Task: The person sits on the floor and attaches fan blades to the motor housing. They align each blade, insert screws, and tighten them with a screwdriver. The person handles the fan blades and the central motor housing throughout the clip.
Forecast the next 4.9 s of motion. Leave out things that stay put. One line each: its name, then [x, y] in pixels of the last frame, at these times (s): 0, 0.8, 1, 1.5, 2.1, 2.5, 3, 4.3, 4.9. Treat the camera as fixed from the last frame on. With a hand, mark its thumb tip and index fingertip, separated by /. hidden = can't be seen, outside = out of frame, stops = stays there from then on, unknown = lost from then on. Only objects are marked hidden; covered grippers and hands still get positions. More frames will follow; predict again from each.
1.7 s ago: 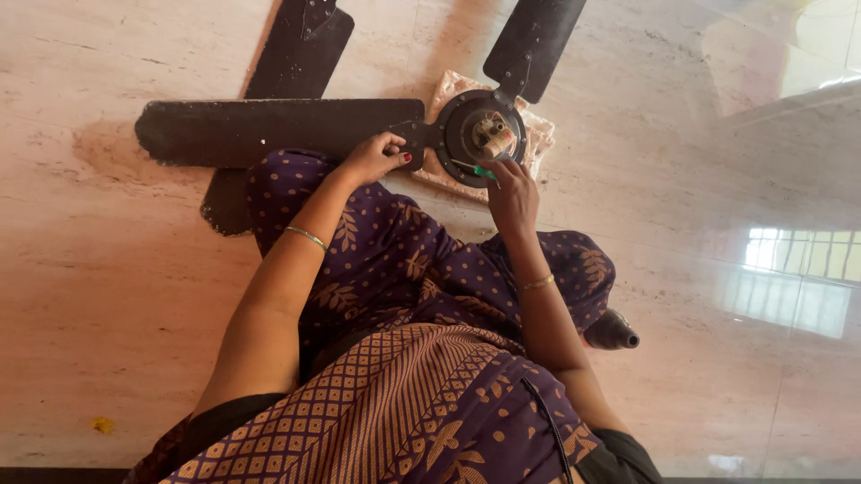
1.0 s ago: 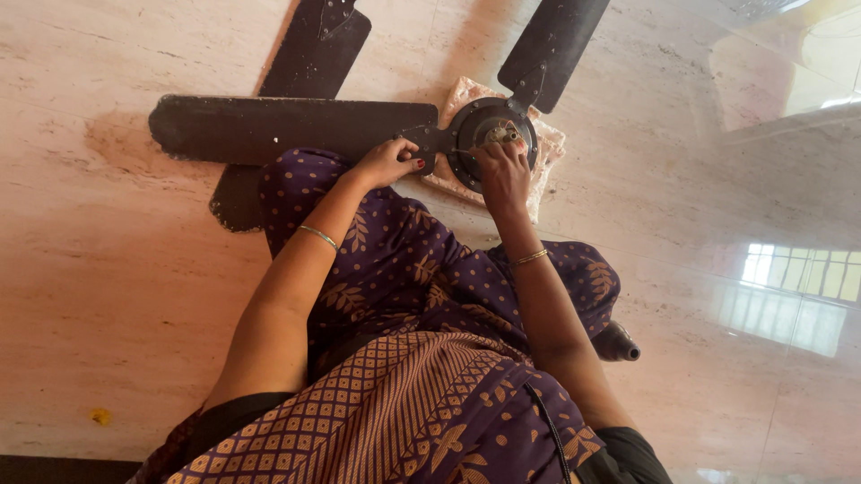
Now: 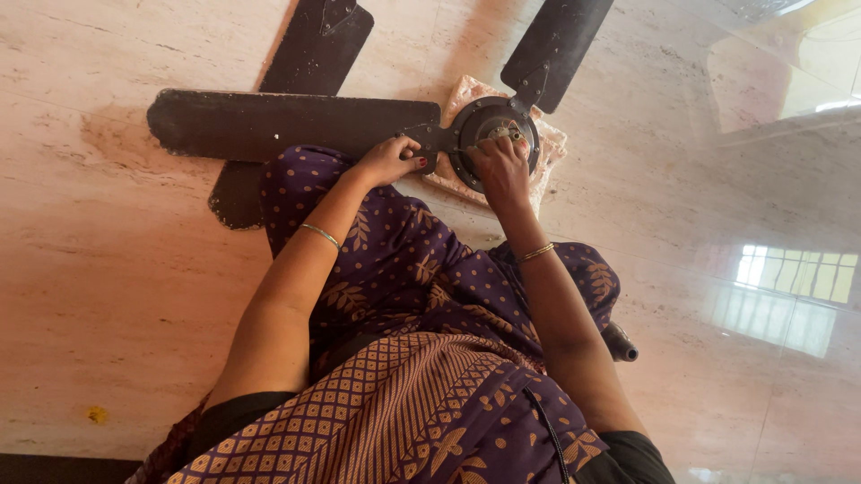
green-handled screwdriver: [472, 149] [469, 149] [468, 149] [466, 150] [466, 148] [471, 150] [459, 148] [459, 136] [458, 137]
right hand: [480, 160]/[470, 148] [476, 161]/[469, 148] [476, 160]/[467, 148] [474, 160]/[466, 148] [477, 148]/[477, 147] [471, 140]/[483, 143] [468, 153]/[476, 152] [477, 137]/[475, 137] [468, 140]/[466, 142]

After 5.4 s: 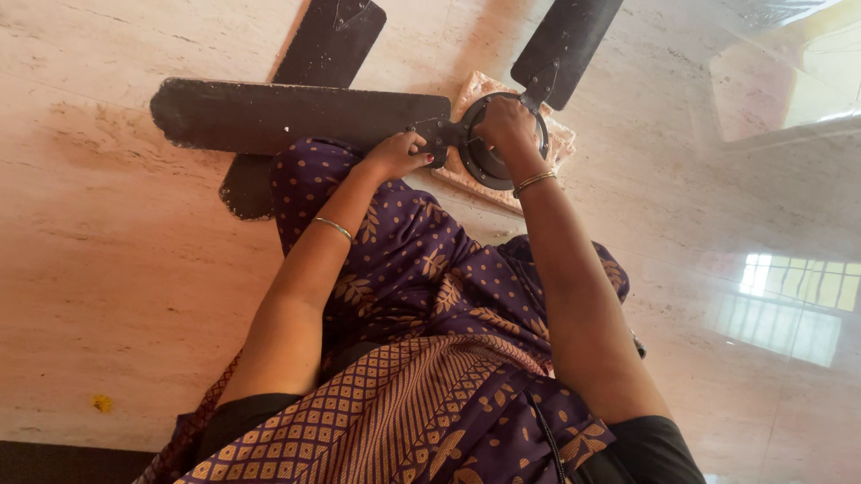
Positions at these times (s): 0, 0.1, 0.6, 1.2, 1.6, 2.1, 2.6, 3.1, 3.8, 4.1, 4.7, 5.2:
green-handled screwdriver: [476, 133] [470, 128] [490, 125] [483, 125] [471, 123] [471, 111] [472, 109] [464, 111] [470, 139] [473, 150] [520, 220] [502, 219]
left hand: [429, 158]/[419, 141] [429, 158]/[419, 142] [430, 157]/[418, 141] [432, 158]/[421, 140] [430, 159]/[421, 142] [431, 161]/[421, 143] [429, 160]/[420, 143] [431, 161]/[422, 142] [426, 159]/[416, 142] [425, 159]/[413, 143] [438, 186]/[426, 165] [454, 199]/[430, 175]
right hand: [482, 134]/[493, 128] [476, 131]/[485, 128] [489, 134]/[490, 121] [484, 130]/[484, 120] [477, 121]/[484, 126] [486, 110]/[480, 107] [481, 109]/[482, 102] [477, 103]/[480, 103] [460, 124]/[462, 128] [477, 155]/[483, 152] [513, 221]/[522, 218] [497, 215]/[503, 217]

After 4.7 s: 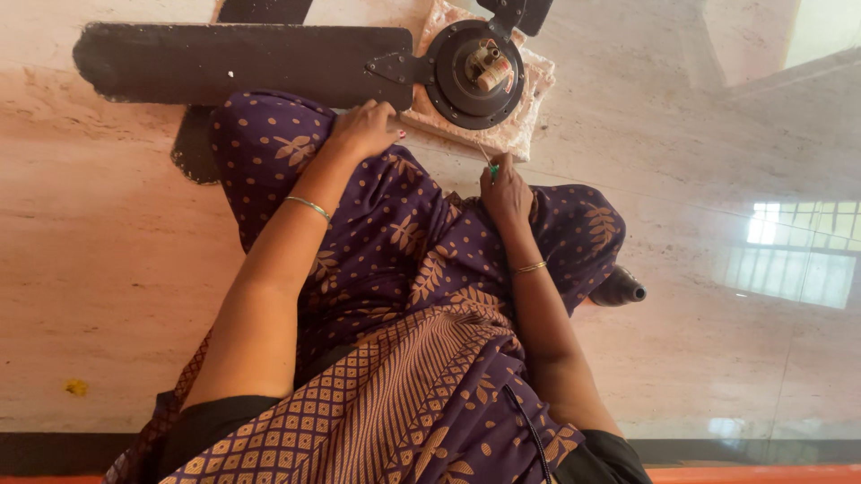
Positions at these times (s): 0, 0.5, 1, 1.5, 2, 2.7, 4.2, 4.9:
green-handled screwdriver: [492, 167] [477, 169] [464, 161] [451, 153] [438, 145] [492, 138] [485, 149] [484, 150]
black fan motor with two attached blades: [474, 74] [474, 74] [469, 65] [466, 51] [462, 44] [470, 41] [481, 46] [481, 46]
white foam block: [479, 83] [479, 83] [475, 76] [466, 67] [464, 60] [470, 54] [483, 59] [483, 59]
black fan blade: [246, 40] [246, 40] [246, 40] [246, 40] [246, 40] [246, 40] [267, 39] [252, 71]
left hand: [403, 135]/[389, 113] [425, 150]/[398, 126] [424, 139]/[399, 119] [426, 108]/[394, 70] [426, 109]/[389, 72] [446, 114]/[409, 76] [224, 105]/[199, 77] [235, 160]/[221, 155]
right hand: [484, 169]/[494, 164] [471, 165]/[478, 166] [454, 151]/[457, 153] [437, 132]/[436, 140] [429, 142]/[426, 146] [484, 140]/[490, 125] [478, 148]/[481, 143] [475, 150]/[478, 143]

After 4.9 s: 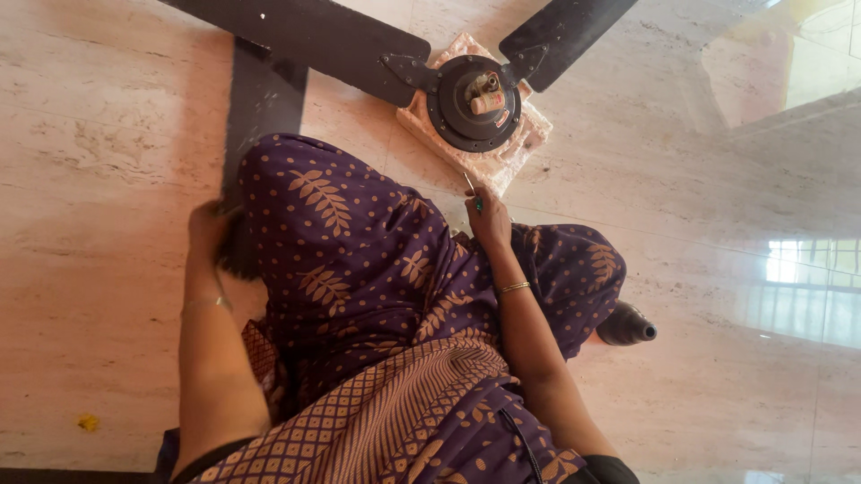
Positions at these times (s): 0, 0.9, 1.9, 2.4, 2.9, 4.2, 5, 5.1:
green-handled screwdriver: [476, 199] [555, 211] hidden hidden hidden [704, 234] hidden hidden
black fan motor with two attached blades: [474, 104] hidden [473, 98] [475, 109] [463, 97] [457, 95] stops
white foam block: [475, 116] hidden [472, 111] [472, 118] [467, 103] [462, 99] stops
black fan blade: [261, 128] [468, 81] [599, 222] [591, 273] [633, 265] [638, 194] [569, 201] [565, 202]
left hand: [242, 208]/[229, 203] [426, 186]/[427, 160] [391, 131]/[403, 40] [402, 131]/[425, 43] [414, 152]/[385, 70] [415, 194]/[412, 146] [412, 205]/[410, 144] [412, 206]/[409, 143]
right hand: [468, 199]/[470, 192] [544, 185]/[544, 172] [633, 317]/[623, 287] [608, 329]/[596, 296] [633, 303]/[622, 280] [688, 217]/[697, 232] [615, 214]/[619, 228] [609, 214]/[613, 230]

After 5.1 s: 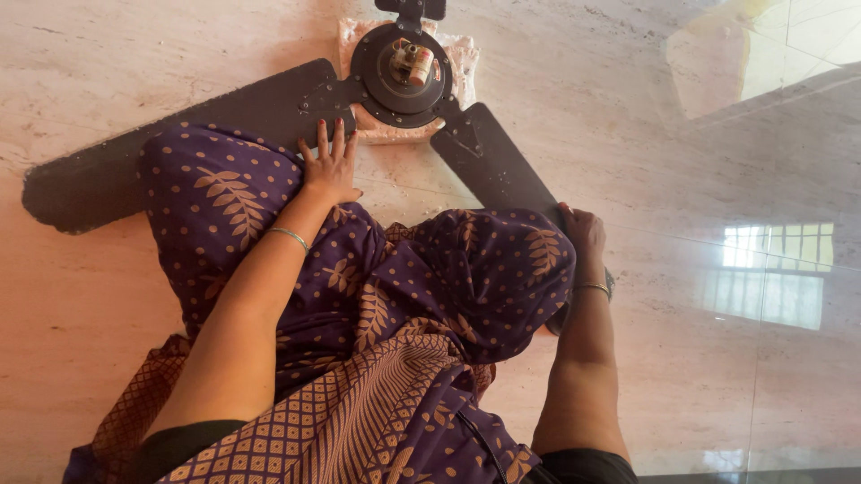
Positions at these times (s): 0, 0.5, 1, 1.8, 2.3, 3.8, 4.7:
green-handled screwdriver: hidden hidden hidden hidden hidden [563, 354] [646, 340]
black fan blade: [517, 191] [504, 196] [505, 196] [517, 197] [519, 205] [534, 202] [505, 188]
black cone-shaped fan canopy: [558, 319] [558, 319] [558, 319] [589, 325] [588, 322] hidden hidden
left hand: [359, 196]/[353, 130] [355, 194]/[353, 127] [365, 184]/[358, 128] [474, 179]/[469, 187] [473, 180]/[474, 188] [481, 181]/[481, 193] [423, 238]/[394, 215]
right hand: [561, 203]/[565, 219] [542, 203]/[548, 222] [591, 220]/[591, 226] [605, 331]/[624, 337] [606, 327]/[616, 327] [584, 338]/[591, 335] [645, 330]/[652, 322]

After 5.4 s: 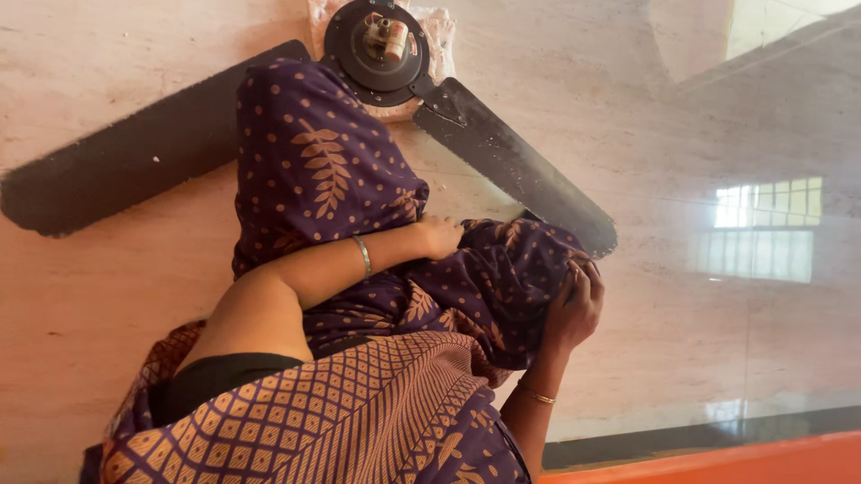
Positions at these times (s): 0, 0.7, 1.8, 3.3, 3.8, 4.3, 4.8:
green-handled screwdriver: [587, 240] [493, 162] [480, 105] [459, 191] [538, 233] [546, 244] [538, 234]
left hand: [458, 248]/[456, 232] [419, 143]/[400, 144] [420, 138]/[414, 134] [418, 126]/[423, 124] [420, 126]/[425, 128] stops
right hand: [572, 273]/[572, 263] [491, 159]/[490, 149] [473, 99]/[473, 93] [451, 180]/[449, 172] [529, 244]/[529, 241] [525, 241]/[526, 236] [519, 225]/[525, 221]

